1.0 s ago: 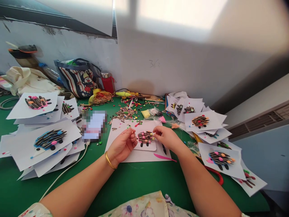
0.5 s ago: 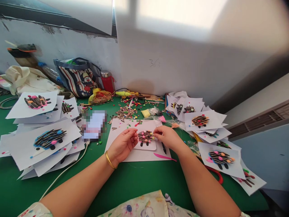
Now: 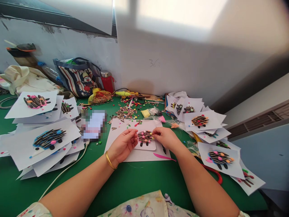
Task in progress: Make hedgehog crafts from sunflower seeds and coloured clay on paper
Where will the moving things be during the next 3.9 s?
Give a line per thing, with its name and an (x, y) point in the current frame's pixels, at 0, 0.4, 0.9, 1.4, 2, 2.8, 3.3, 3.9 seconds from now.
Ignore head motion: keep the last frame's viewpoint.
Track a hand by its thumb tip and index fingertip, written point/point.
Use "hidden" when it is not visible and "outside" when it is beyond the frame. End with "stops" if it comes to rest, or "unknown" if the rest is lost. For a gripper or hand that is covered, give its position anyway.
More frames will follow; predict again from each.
left hand: (135, 131)/(136, 131) (137, 132)/(137, 132) (138, 134)/(138, 134) (139, 135)/(141, 134) (142, 137)/(142, 145) (117, 125)/(134, 124) (122, 126)/(139, 125) (127, 124)/(134, 125)
right hand: (154, 136)/(152, 136) (153, 135)/(153, 136) (152, 135)/(151, 137) (155, 132)/(152, 134) (141, 142)/(139, 141) (128, 166)/(125, 146) (131, 157)/(128, 142) (154, 128)/(152, 127)

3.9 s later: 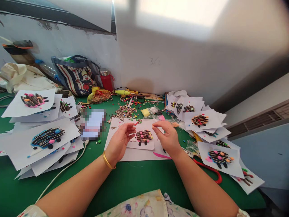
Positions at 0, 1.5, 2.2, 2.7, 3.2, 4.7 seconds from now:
left hand: (126, 123)/(133, 124) (138, 138)/(140, 134) (138, 138)/(140, 134) (137, 138)/(140, 134) (138, 136)/(140, 133) (139, 134)/(140, 132)
right hand: (154, 127)/(152, 127) (147, 132)/(146, 133) (150, 133)/(147, 134) (151, 130)/(149, 131) (164, 124)/(159, 118) (157, 111)/(159, 107)

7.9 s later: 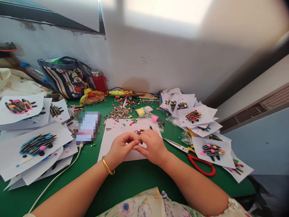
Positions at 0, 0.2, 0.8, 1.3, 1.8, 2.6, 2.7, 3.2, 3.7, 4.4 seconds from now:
left hand: (139, 141)/(137, 143) (139, 142)/(136, 145) (138, 144)/(137, 149) (136, 139)/(130, 140) (134, 134)/(133, 131) (136, 137)/(131, 137) (135, 137)/(134, 136) (139, 140)/(142, 137) (139, 141)/(140, 142) (135, 138)/(136, 138)
right hand: (133, 147)/(139, 144) (135, 145)/(140, 147) (142, 144)/(142, 148) (139, 148)/(140, 125) (143, 139)/(143, 135) (142, 137)/(139, 136) (141, 140)/(140, 135) (141, 137)/(143, 134) (139, 138)/(141, 137) (140, 135)/(141, 135)

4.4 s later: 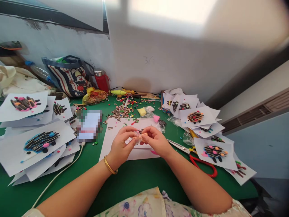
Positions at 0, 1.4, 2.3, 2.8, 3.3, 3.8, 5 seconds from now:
small clear bag of orange clay: (141, 137) (144, 145) (141, 145) (142, 150) (139, 143) (140, 148) (157, 123)
left hand: (137, 137)/(138, 137) (141, 139)/(139, 139) (138, 139)/(138, 143) (140, 139)/(138, 142) (136, 136)/(134, 141) (138, 137)/(135, 141) (134, 130)/(138, 127)
right hand: (142, 135)/(143, 134) (143, 136)/(146, 138) (141, 140)/(142, 142) (142, 141)/(144, 139) (143, 140)/(145, 139) (145, 137)/(149, 140) (161, 123)/(158, 123)

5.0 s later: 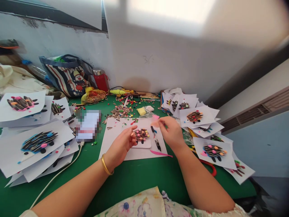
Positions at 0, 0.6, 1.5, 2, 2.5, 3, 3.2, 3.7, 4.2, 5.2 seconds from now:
small clear bag of orange clay: (157, 123) (166, 121) stops
left hand: (133, 130)/(138, 127) (137, 134)/(138, 136) (131, 129)/(146, 135) (139, 137)/(142, 140) (141, 139)/(144, 141) (134, 134)/(145, 137) (133, 133)/(147, 137) (139, 137)/(147, 139) (136, 135)/(139, 140) (140, 138)/(142, 139)
right hand: (160, 123)/(157, 123) (143, 138)/(137, 133) (144, 136)/(139, 132) (140, 140)/(134, 134) (140, 142)/(136, 140) (143, 138)/(137, 132) (143, 137)/(138, 133) (142, 138)/(137, 133) (143, 139)/(136, 134) (144, 138)/(136, 134)

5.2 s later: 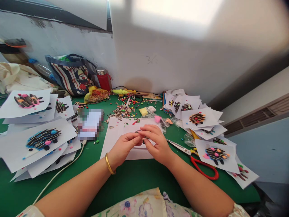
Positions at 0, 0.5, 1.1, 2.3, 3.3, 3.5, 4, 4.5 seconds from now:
small piece of orange clay: hidden (143, 137) (142, 136) hidden (149, 133) stops
left hand: (143, 138)/(144, 139) (142, 138)/(143, 140) (141, 136)/(140, 140) (143, 137)/(143, 145) (128, 135)/(133, 132) stops
right hand: (146, 138)/(139, 134) (147, 137)/(139, 133) (147, 136)/(139, 133) (141, 142)/(139, 140) (150, 132)/(148, 132) (150, 129)/(149, 130) (150, 129)/(147, 129) (154, 132)/(152, 132)

